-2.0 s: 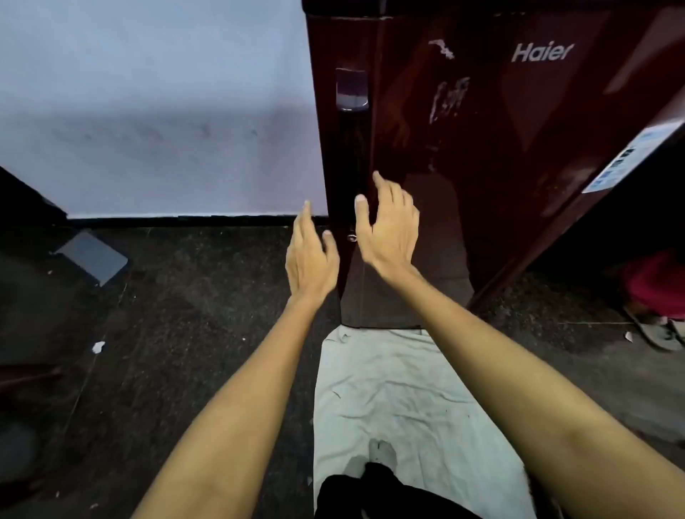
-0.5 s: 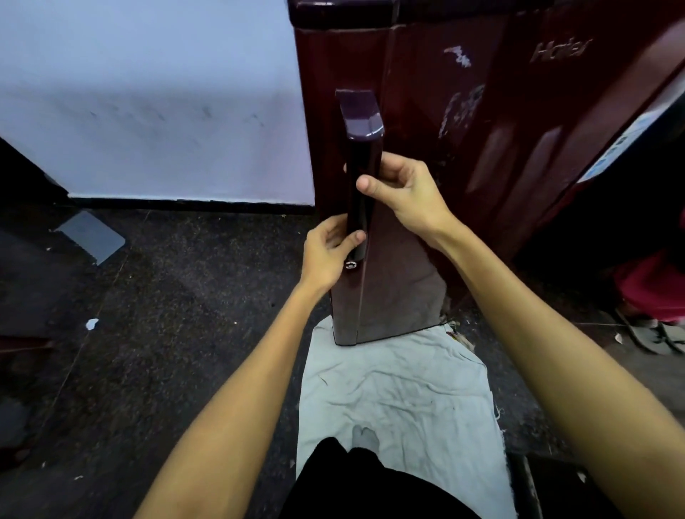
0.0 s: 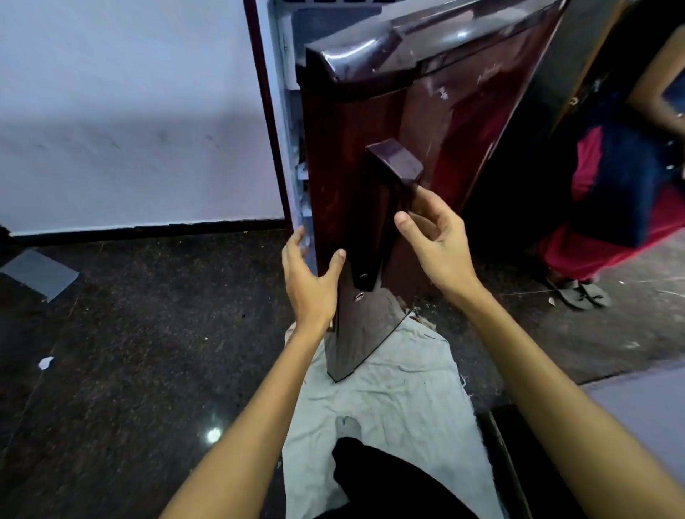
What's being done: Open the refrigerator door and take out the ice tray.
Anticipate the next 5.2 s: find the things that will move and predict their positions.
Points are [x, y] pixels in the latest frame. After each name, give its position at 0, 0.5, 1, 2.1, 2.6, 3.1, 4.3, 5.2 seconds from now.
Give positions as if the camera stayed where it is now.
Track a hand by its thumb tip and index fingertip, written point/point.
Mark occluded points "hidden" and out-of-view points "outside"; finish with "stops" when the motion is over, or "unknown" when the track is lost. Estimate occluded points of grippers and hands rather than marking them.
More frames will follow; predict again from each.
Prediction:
maroon refrigerator door: [412, 161] [439, 207] [484, 230] [509, 229] [535, 232] [560, 220] stops
white ice tray: hidden [364, 59] [364, 59] [364, 59] [364, 59] [364, 59] [364, 54] [382, 111]
left hand: [340, 249]/[306, 227] [434, 299]/[410, 289] [556, 339]/[540, 332] outside/[660, 313] [551, 352]/[532, 337] [378, 263]/[376, 261] [342, 47]/[309, 45] [325, 108]/[320, 102]
right hand: [394, 216]/[401, 184] [530, 303]/[558, 263] [591, 350]/[610, 321] outside [594, 379]/[590, 362] [446, 255]/[446, 242] [398, 45]/[406, 48] [448, 110]/[447, 108]

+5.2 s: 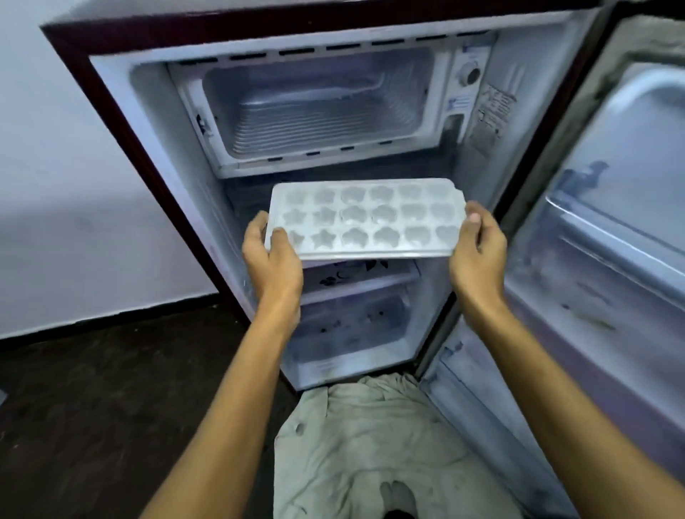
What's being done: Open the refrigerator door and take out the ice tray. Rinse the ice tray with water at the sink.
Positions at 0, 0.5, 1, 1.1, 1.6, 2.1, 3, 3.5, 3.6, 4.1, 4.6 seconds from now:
white ice tray: [366, 219] [526, 503] outside outside hidden hidden hidden hidden hidden hidden hidden
left hand: [271, 228]/[265, 213] [389, 434]/[393, 405] outside outside unknown
right hand: [474, 212]/[467, 201] outside unknown

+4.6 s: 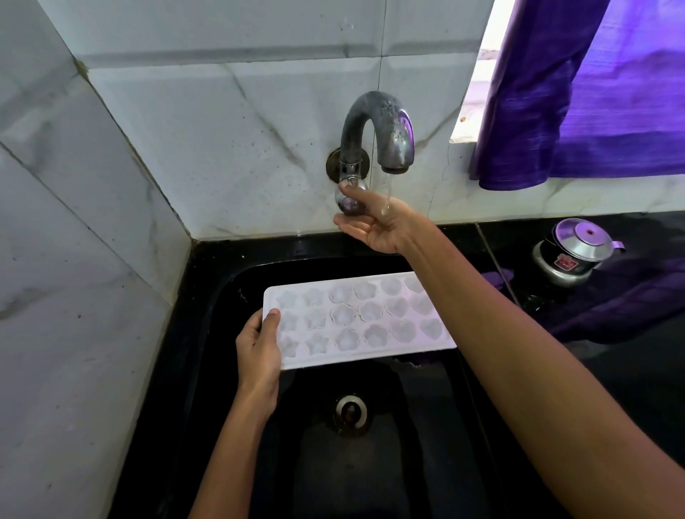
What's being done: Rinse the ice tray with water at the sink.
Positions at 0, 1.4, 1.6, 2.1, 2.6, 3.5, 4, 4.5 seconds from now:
white ice tray: [359, 319] [339, 320] [342, 321] [340, 320] [362, 321] [402, 308] [423, 298] [430, 280]
left hand: [274, 310]/[286, 305] [254, 313]/[261, 307] [258, 312]/[266, 304] [259, 314]/[268, 306] [279, 311]/[287, 303] [313, 295]/[330, 291] [333, 287]/[348, 282] [336, 281]/[365, 287]
right hand: [334, 185]/[338, 203] [329, 376]/[340, 301] [358, 338]/[377, 279] [369, 333]/[386, 279] [365, 337]/[374, 282] [386, 328]/[385, 286] [378, 324]/[375, 281] [360, 334]/[346, 291]

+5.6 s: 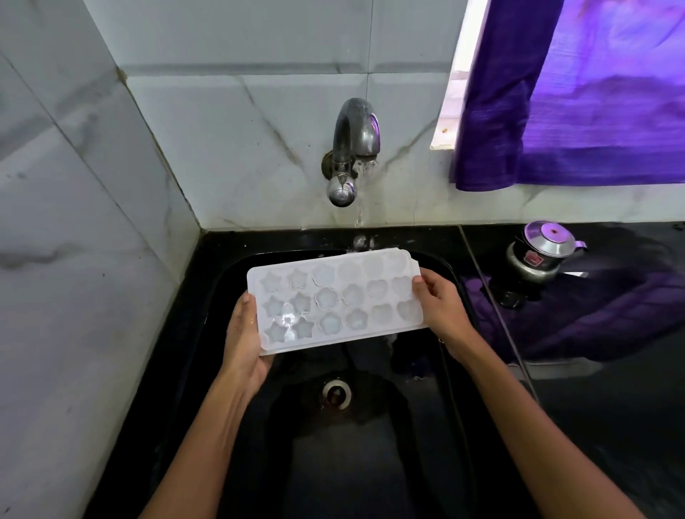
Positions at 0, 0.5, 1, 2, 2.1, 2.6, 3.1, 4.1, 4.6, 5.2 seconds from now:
white ice tray: [335, 301] [345, 363] [354, 391] [328, 304] [340, 301] [369, 303] [375, 291] [408, 292] [370, 268] [382, 287]
left hand: [253, 293]/[268, 288] [240, 349]/[282, 339] [272, 392]/[296, 393] [249, 311]/[253, 293] [261, 308]/[267, 290] [289, 308]/[296, 291] [297, 292]/[305, 276] [332, 281]/[343, 270] [306, 278]/[309, 266] [317, 286]/[320, 271]
right hand: [416, 275]/[403, 271] [426, 360]/[423, 359] [442, 383]/[428, 386] [360, 298]/[380, 261] [342, 298]/[362, 257] [337, 304]/[352, 262] [326, 297]/[339, 255] [327, 288]/[338, 253] [384, 286]/[392, 250] [337, 282]/[358, 248]

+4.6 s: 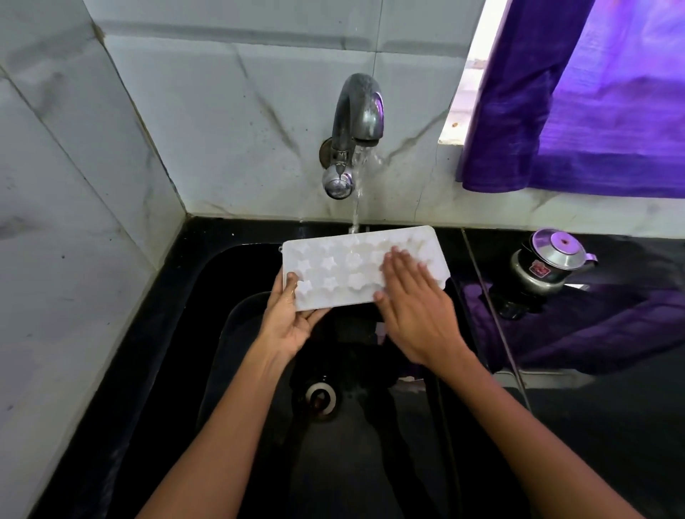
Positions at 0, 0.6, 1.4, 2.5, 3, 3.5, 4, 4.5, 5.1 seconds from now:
white ice tray: [364, 268] [376, 289] [317, 288] [346, 384] [321, 333] [288, 316] [294, 319] [291, 316] [299, 320]
left hand: [295, 273]/[298, 261] [305, 283]/[310, 267] [238, 296]/[245, 290] [265, 364]/[291, 380] [229, 332]/[255, 325] [196, 332]/[220, 325] [204, 329]/[229, 325] [199, 331]/[227, 325] [207, 330]/[234, 323]
right hand: [378, 289]/[389, 250] [326, 281]/[352, 245] [387, 266]/[396, 261] [421, 395]/[418, 388] [379, 311]/[377, 303] [327, 292]/[338, 270] [332, 288]/[343, 268] [338, 273]/[353, 267] [338, 282]/[350, 274]

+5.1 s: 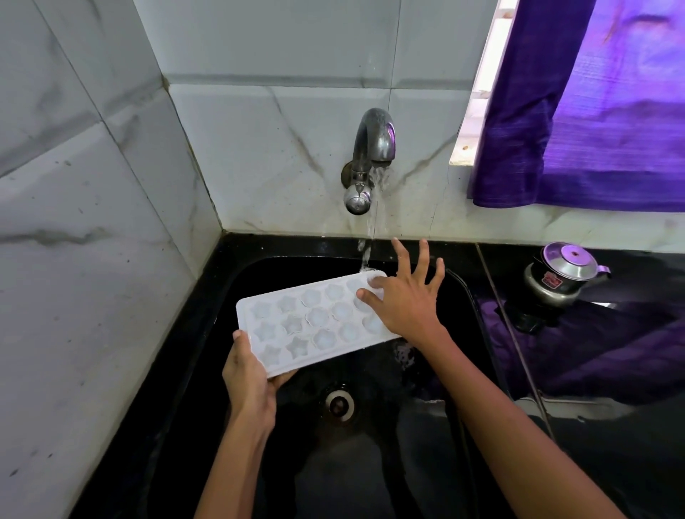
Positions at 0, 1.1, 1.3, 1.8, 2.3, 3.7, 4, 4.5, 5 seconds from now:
white ice tray: [321, 322] [309, 317] [314, 314] [311, 317] [288, 304] [343, 318] [336, 323] [327, 324] [337, 328]
left hand: [241, 328]/[263, 323] [229, 333]/[249, 324] [231, 328]/[254, 318] [227, 327]/[253, 318] [206, 325]/[227, 313] [267, 318]/[285, 314] [260, 321]/[280, 317] [252, 321]/[273, 316] [264, 321]/[285, 318]
right hand: [357, 289]/[368, 283] [351, 304]/[366, 288] [354, 301]/[366, 282] [350, 306]/[366, 289] [344, 303]/[349, 286] [363, 301]/[377, 285] [359, 298]/[372, 294] [351, 300]/[362, 292] [360, 304]/[373, 299]

